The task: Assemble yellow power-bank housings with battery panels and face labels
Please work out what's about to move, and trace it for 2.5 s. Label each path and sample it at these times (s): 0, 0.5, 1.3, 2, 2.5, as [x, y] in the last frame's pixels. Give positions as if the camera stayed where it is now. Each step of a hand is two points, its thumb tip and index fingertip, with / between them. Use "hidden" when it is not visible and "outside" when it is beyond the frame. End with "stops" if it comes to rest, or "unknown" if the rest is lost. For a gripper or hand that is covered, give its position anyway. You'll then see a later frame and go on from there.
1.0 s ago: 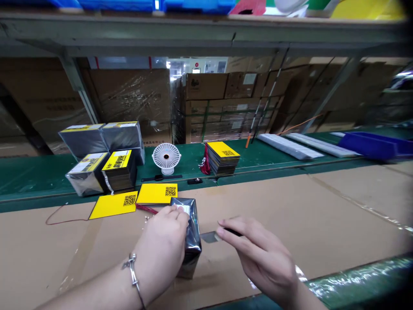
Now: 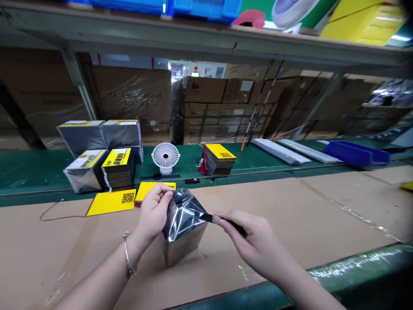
black-handled blade: [221, 221] [213, 236] [193, 249] [196, 254] [206, 250]
left hand: [174, 192]/[175, 195] [190, 253]/[202, 220] [169, 266]/[178, 279] [174, 267]/[175, 274] [166, 263]/[179, 254]
right hand: [223, 222]/[213, 218] [210, 235]/[206, 242] [207, 250]/[197, 242] [207, 255]/[198, 253] [215, 251]/[210, 254]

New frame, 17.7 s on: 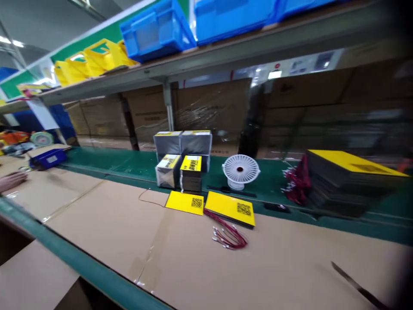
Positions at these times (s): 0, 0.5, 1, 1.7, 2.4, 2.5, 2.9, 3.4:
black-handled blade: hidden outside outside outside [337, 273] [372, 283] [380, 305] outside
plastic-wrapped pack of panels: hidden hidden hidden [318, 283] [311, 282] [311, 281] [315, 279] [303, 275]

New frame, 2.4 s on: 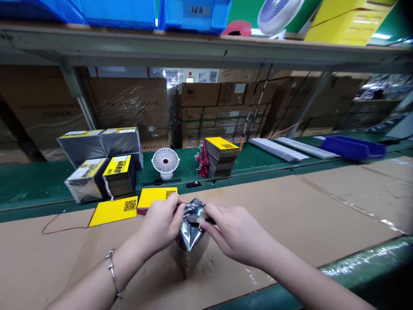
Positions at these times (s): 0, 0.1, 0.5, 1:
black-handled blade: [203, 221] [215, 218] [217, 229] [223, 236]
left hand: [185, 207]/[186, 211] [180, 199]/[180, 204] [188, 196]/[181, 179] [193, 251]/[197, 248]
right hand: [206, 223]/[210, 221] [212, 218]/[216, 220] [213, 226]/[220, 238] [221, 232]/[223, 238]

